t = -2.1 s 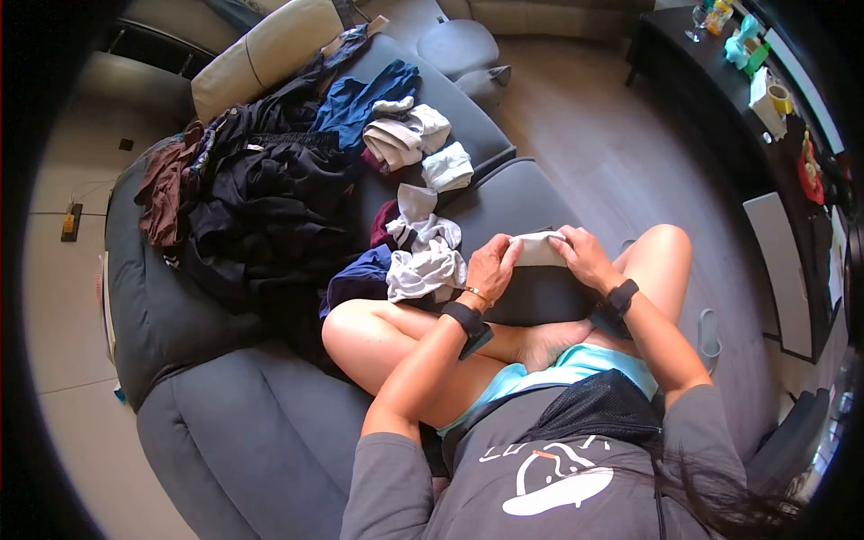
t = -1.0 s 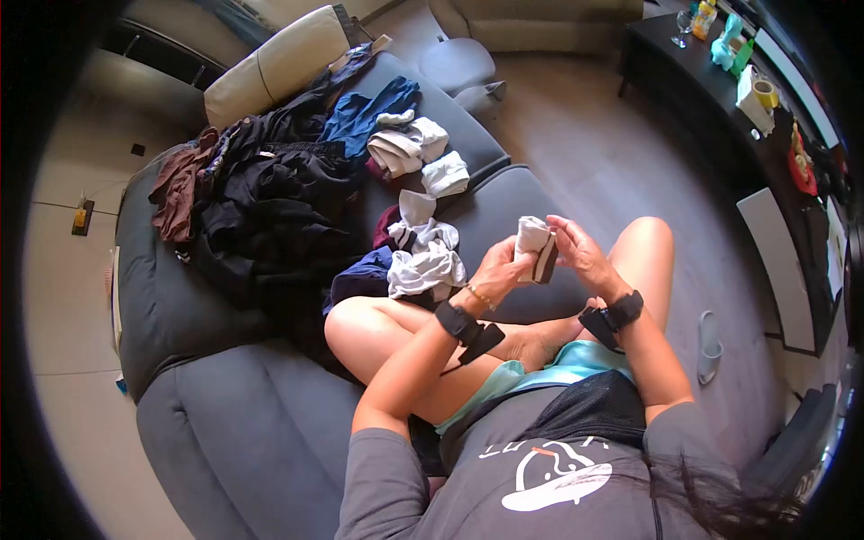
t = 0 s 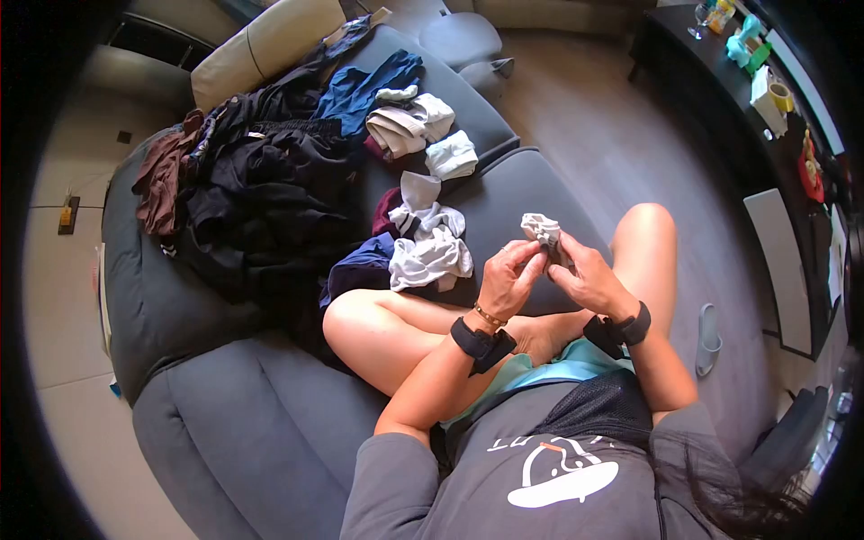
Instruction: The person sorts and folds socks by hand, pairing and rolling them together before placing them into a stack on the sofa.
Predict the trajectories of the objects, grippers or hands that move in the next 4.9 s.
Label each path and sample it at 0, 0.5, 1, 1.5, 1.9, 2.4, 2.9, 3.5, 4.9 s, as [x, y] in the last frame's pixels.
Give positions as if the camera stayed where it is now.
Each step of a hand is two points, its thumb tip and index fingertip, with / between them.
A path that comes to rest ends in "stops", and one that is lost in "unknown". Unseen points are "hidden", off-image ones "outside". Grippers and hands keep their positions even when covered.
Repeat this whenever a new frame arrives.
white sock pair with grey cuffs: [541, 231] [540, 240] [552, 248] [539, 273] [547, 238] [540, 238] [562, 256] [565, 250] [575, 233]
left hand: [542, 259]/[540, 246] [540, 260]/[539, 253] [540, 251]/[543, 254] [530, 244]/[533, 243] [522, 236]/[549, 230] [539, 240]/[546, 232] [549, 259]/[549, 236] [554, 268]/[547, 245] [541, 267]/[536, 239]
right hand: [555, 267]/[547, 233] [553, 263]/[547, 242] [569, 240]/[559, 230] [556, 257]/[533, 254] [567, 240]/[549, 226] [552, 256]/[552, 239] [577, 231]/[562, 234] [580, 227]/[570, 230] [574, 245]/[576, 226]

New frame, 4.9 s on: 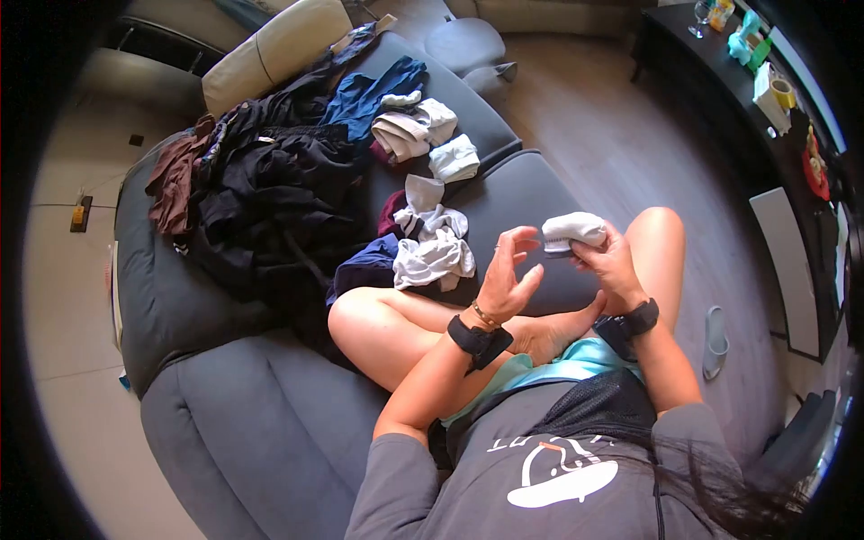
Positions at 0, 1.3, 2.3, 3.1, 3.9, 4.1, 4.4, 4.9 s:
white sock pair with grey cuffs: [574, 232] [384, 186] stops
white sock with black cuff: hidden hidden [528, 245] [528, 243] [543, 231] [540, 221] [556, 227] [534, 226]
plain white sock: hidden hidden [413, 259] [395, 253] [387, 249] stops
left hand: [539, 265]/[533, 238] [391, 191]/[371, 201] [465, 257]/[453, 214] [376, 238]/[376, 229] [526, 260]/[518, 247] [523, 226]/[526, 218] [510, 218]/[506, 219] [555, 257]/[566, 229]
right hand: [572, 244]/[574, 225] [559, 246]/[553, 251] [563, 257]/[556, 252] [564, 248]/[561, 246] [594, 215]/[585, 214] [599, 209]/[585, 206] [618, 203]/[606, 203] [572, 229]/[576, 209]

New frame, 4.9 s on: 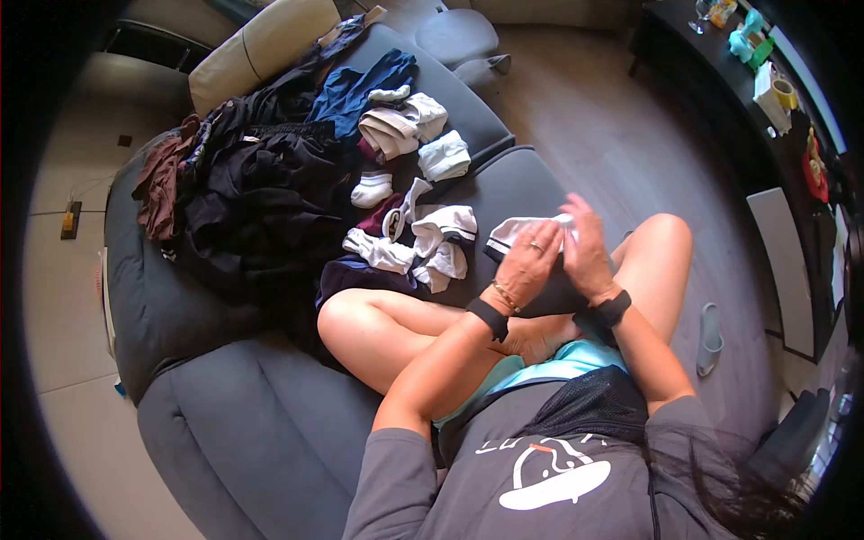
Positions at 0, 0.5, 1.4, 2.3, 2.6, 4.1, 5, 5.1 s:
white sock with black cuff: [527, 234] [548, 238] [544, 240] [535, 249] [535, 249] [535, 249] hidden hidden
white sock with black cuff: [445, 224] [445, 224] [445, 224] [443, 213] [487, 223] [542, 235] [536, 231] [534, 233]
left hand: [548, 259]/[560, 231] [541, 263]/[516, 220] [536, 269]/[535, 255] [443, 204]/[435, 196] [474, 222]/[477, 210] [492, 223]/[486, 222] [553, 241]/[554, 235] [555, 249]/[560, 240]
right hand: [567, 230]/[571, 209] [584, 227]/[594, 224] [585, 226]/[595, 217] [550, 253]/[542, 238] [515, 269]/[525, 212] [591, 212]/[582, 221] [585, 225]/[588, 224] [578, 234]/[581, 226]

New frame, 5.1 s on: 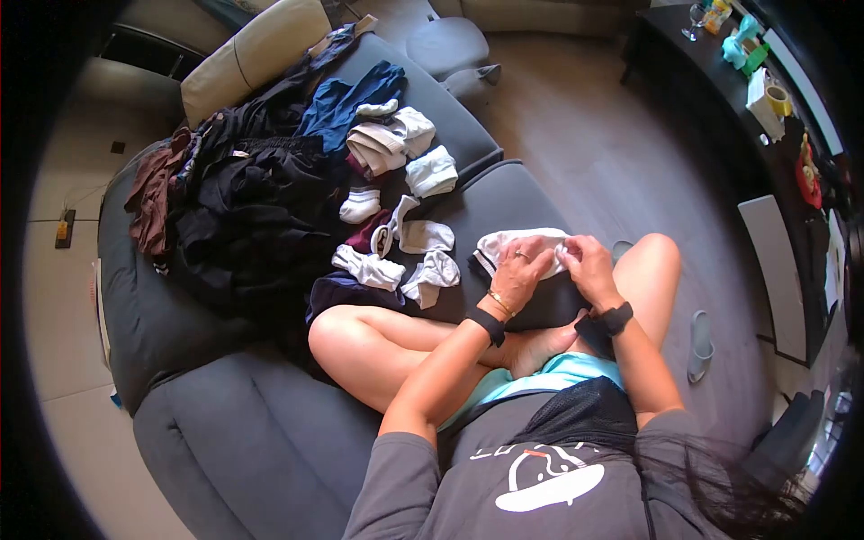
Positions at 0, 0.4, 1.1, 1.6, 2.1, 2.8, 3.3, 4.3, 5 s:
white sock with black cuff: hidden hidden hidden [523, 264] [502, 249] [501, 249] [505, 249] [503, 277] [513, 301]
white sock with black cuff: [521, 248] [530, 249] [529, 253] [519, 247] [505, 237] [506, 234] [512, 243] [528, 256] [536, 275]
left hand: [541, 266]/[547, 256] [550, 269]/[552, 235] [509, 260]/[483, 221] [485, 232]/[474, 228] [513, 297]/[527, 273] [505, 275]/[500, 255] [503, 256]/[494, 247] [506, 259]/[508, 252] [504, 265]/[506, 264]
right hand: [565, 251]/[568, 242] [585, 256]/[585, 250] [565, 245]/[574, 237] [559, 255]/[559, 255] [531, 277]/[526, 298] [530, 269]/[528, 257] [527, 250]/[533, 257] [551, 235]/[539, 243] [563, 235]/[554, 238]

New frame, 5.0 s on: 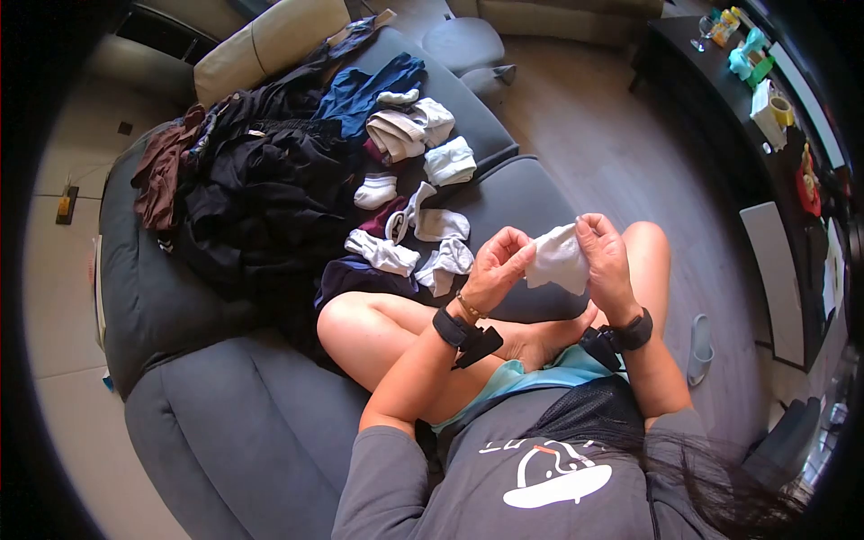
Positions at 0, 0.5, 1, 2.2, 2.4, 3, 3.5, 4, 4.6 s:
white sock with black cuff: [559, 262] [554, 265] [549, 268] [557, 273] [564, 263] [534, 218] [540, 229] [539, 219] [537, 247]
white sock with black cuff: [559, 258] [554, 261] [549, 264] [557, 269] [564, 261] [534, 215] [540, 226] [539, 217] [537, 244]
left hand: [526, 248]/[528, 248] [543, 261]/[543, 262] [538, 257]/[540, 262] [533, 251]/[527, 259] [538, 251]/[530, 244] [530, 270]/[532, 262] [530, 246]/[519, 237] [543, 272]/[553, 247] [520, 271]/[523, 258]
right hand: [584, 221]/[575, 224] [568, 235]/[568, 234] [560, 244]/[564, 239] [576, 237]/[574, 239] [577, 230]/[580, 223] [556, 268]/[554, 260] [552, 244]/[560, 240] [556, 243]/[561, 237] [550, 270]/[550, 259]

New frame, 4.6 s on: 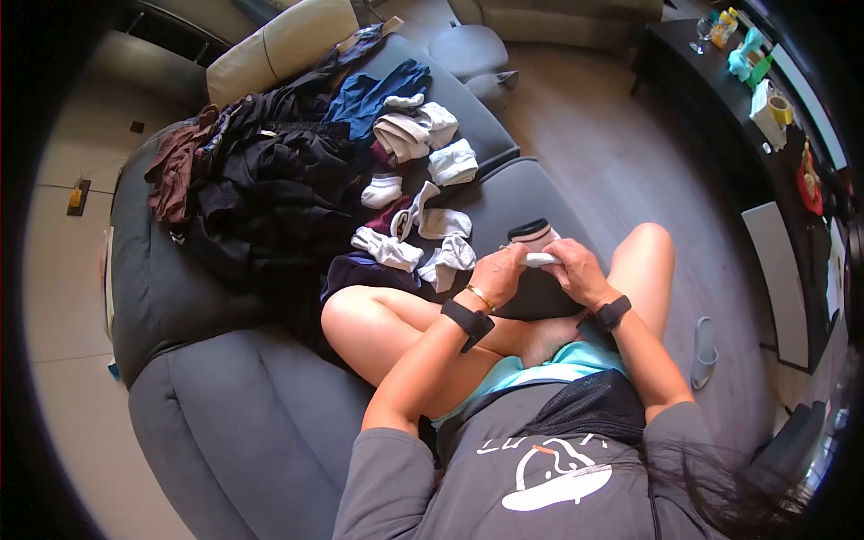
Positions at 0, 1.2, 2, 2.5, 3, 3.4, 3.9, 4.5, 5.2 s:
white sock with black cuff: [536, 243] [540, 232] [526, 251] [512, 233] [525, 231] [519, 232] [506, 243] [521, 259] [528, 234]
white sock with black cuff: [536, 240] [540, 232] [526, 249] [512, 230] [525, 228] [519, 229] [506, 240] [521, 257] [528, 233]
left hand: [519, 267]/[522, 255] [527, 247]/[525, 219] [522, 252]/[520, 242] [519, 238]/[516, 230] [521, 243]/[532, 235] [523, 241]/[524, 233] [499, 232]/[505, 229] [508, 234]/[528, 237] [518, 234]/[534, 235]
right hand: [549, 265]/[548, 255] [546, 229]/[552, 220] [540, 247]/[532, 238] [530, 247]/[533, 241] [538, 254]/[540, 246] [535, 256]/[535, 248] [529, 251]/[523, 244] [537, 237]/[538, 235] [531, 241]/[529, 231]

